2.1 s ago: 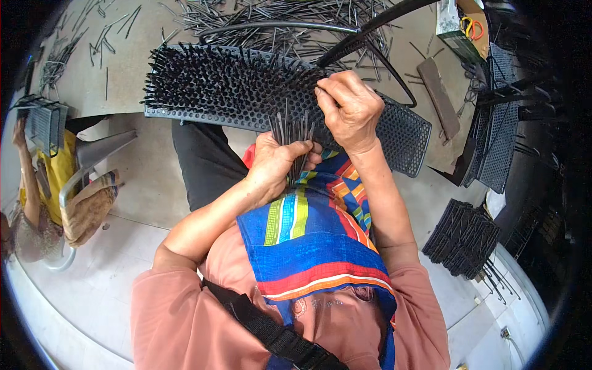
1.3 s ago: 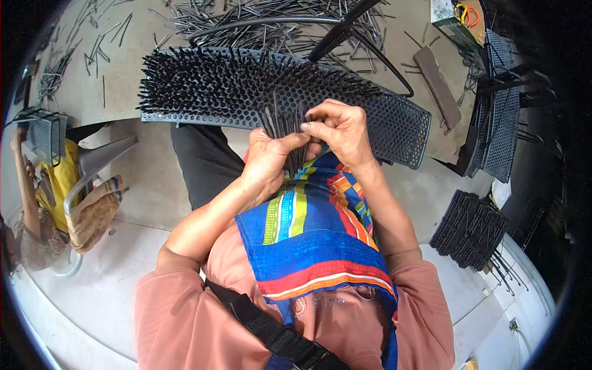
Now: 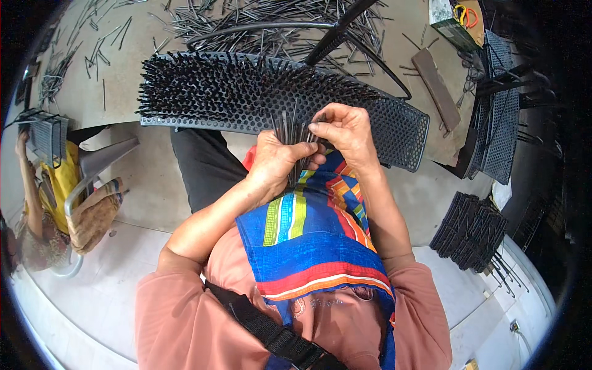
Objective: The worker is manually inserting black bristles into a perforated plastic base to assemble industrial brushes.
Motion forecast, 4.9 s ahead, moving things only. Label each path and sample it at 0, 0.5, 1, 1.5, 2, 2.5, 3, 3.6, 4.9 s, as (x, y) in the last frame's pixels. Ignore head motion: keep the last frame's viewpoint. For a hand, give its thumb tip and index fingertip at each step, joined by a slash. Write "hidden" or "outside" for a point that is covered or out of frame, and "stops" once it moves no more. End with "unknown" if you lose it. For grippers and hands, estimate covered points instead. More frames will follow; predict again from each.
bundle of black bristles: (294, 146) (296, 170) (292, 158) (294, 144) (294, 140) (298, 145) (291, 148) (292, 149) (286, 149)
single black bristle: (312, 132) (346, 94) (340, 93) (327, 90) (324, 90) hidden hidden hidden hidden
single black bristle: hidden hidden hidden hidden hidden (319, 137) (356, 99) (355, 99) hidden
left hand: (315, 145)/(318, 137) (302, 181)/(311, 174) (306, 158)/(310, 157) (308, 146)/(313, 143) (310, 140)/(313, 135) (317, 146)/(321, 140) (306, 147)/(311, 139) (306, 148)/(310, 146) (303, 146)/(306, 143)
right hand: (311, 126)/(312, 124) (347, 93)/(352, 92) (350, 92)/(355, 91) (334, 90)/(337, 87) (332, 96)/(333, 89) (316, 131)/(316, 125) (367, 100)/(372, 96) (359, 102)/(363, 99) (348, 89)/(352, 85)

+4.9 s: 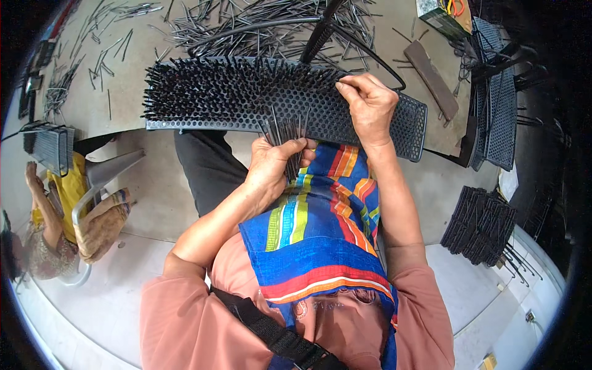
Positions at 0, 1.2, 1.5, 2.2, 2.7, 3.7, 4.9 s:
bundle of black bristles: (288, 145) (279, 156) (280, 157) (273, 153) (274, 153) (282, 158) (280, 155)
single black bristle: hidden (300, 87) (289, 84) (281, 84) (281, 84) hidden hidden
left hand: (304, 141)/(306, 138) (290, 151)/(297, 147) (289, 150)/(296, 148) (286, 144)/(292, 141) (288, 144)/(294, 141) (292, 150)/(298, 146) (292, 152)/(295, 149)
right hand: (343, 83)/(346, 79) (306, 88)/(309, 83) (295, 87)/(297, 81) (292, 85)/(289, 78) (291, 84)/(299, 84) (317, 84)/(318, 79) (310, 88)/(311, 83)

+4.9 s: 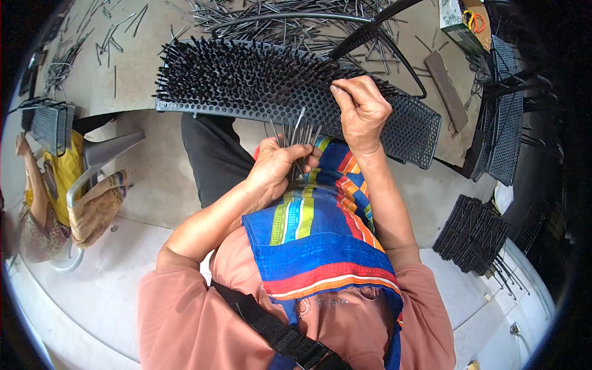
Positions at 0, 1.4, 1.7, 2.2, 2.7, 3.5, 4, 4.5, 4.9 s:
bundle of black bristles: (297, 150) (301, 147) (303, 147) (304, 145) (303, 144) (309, 155) (311, 167) (307, 148) (310, 147)
single black bristle: hidden (351, 94) (343, 97) (339, 85) (343, 83) hidden hidden hidden hidden
single black bristle: hidden hidden hidden hidden hidden (362, 96) (360, 102) (358, 109) (354, 94)
left hand: (310, 148)/(313, 146) (316, 145)/(318, 142) (317, 145)/(319, 142) (319, 144)/(321, 141) (319, 144)/(322, 139) (321, 152)/(328, 149) (317, 176)/(323, 174) (319, 149)/(322, 148) (320, 146)/(323, 144)
right hand: (337, 86)/(339, 81) (362, 97)/(365, 91) (351, 101)/(353, 95) (346, 89)/(348, 83) (348, 88)/(350, 83) (373, 93)/(379, 91) (369, 106)/(371, 102) (366, 115)/(367, 110) (358, 100)/(362, 93)

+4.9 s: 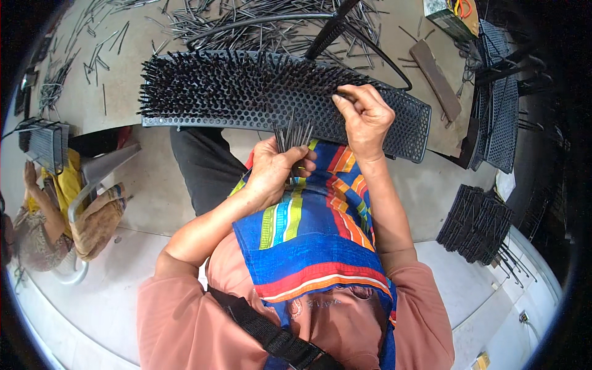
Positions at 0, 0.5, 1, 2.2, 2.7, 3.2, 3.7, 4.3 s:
single black bristle: hidden hidden hidden (328, 140) (360, 97) (347, 99) (345, 93) hidden
right hand: (339, 98)/(342, 90) (338, 96)/(340, 87) (343, 101)/(341, 75) (331, 129)/(330, 126) (370, 98)/(373, 93) (355, 101)/(358, 97) (354, 97)/(354, 90) (356, 103)/(353, 80)

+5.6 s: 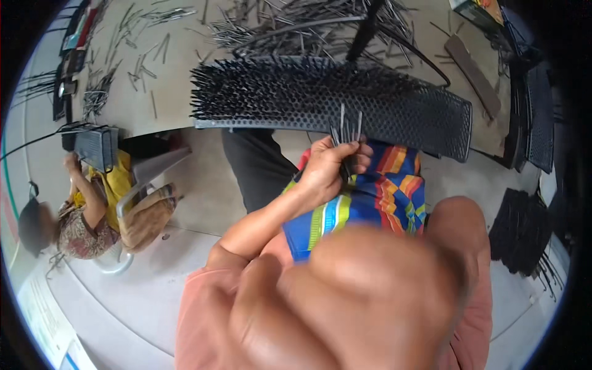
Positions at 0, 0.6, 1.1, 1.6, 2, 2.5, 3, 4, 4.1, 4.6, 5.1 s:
bundle of black bristles: (346, 146) (358, 128) (347, 161) (332, 152) (337, 154) stops
single black bristle: hidden hidden (359, 154) (368, 110) (347, 93) (346, 91) (342, 91) (326, 90) (323, 90) (328, 85) hidden
left hand: (350, 144)/(356, 140) (370, 132)/(375, 129) (360, 162)/(365, 162) (340, 151)/(344, 149) (342, 150)/(348, 146) (344, 152)/(351, 149) (346, 153)/(351, 149) (346, 151)/(348, 146) (345, 150)/(347, 145) (345, 148)/(347, 144) (349, 148)/(352, 143)
right hand: (294, 211)/(278, 183) (358, 145)/(402, 100) (359, 146)/(360, 144) (377, 104)/(379, 102) (354, 89)/(358, 86) (354, 85)/(358, 83) (351, 86)/(354, 83) (334, 90)/(333, 84) (333, 92)/(332, 85) (337, 85)/(342, 81) (350, 137)/(354, 135)

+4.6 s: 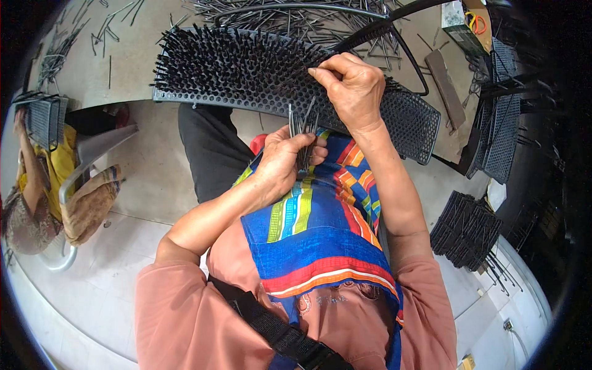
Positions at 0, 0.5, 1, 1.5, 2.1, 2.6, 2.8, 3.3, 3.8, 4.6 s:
single black bristle: hidden (318, 132) (338, 84) (330, 82) (326, 84) (328, 84) (331, 76) (334, 74) hidden hidden
right hand: (317, 71)/(323, 68) (319, 125)/(323, 124) (347, 83)/(352, 79) (340, 83)/(347, 80) (337, 87)/(341, 80) (341, 86)/(340, 78) (338, 82)/(337, 72) (340, 80)/(340, 69) (343, 92)/(338, 64) (342, 94)/(343, 83)

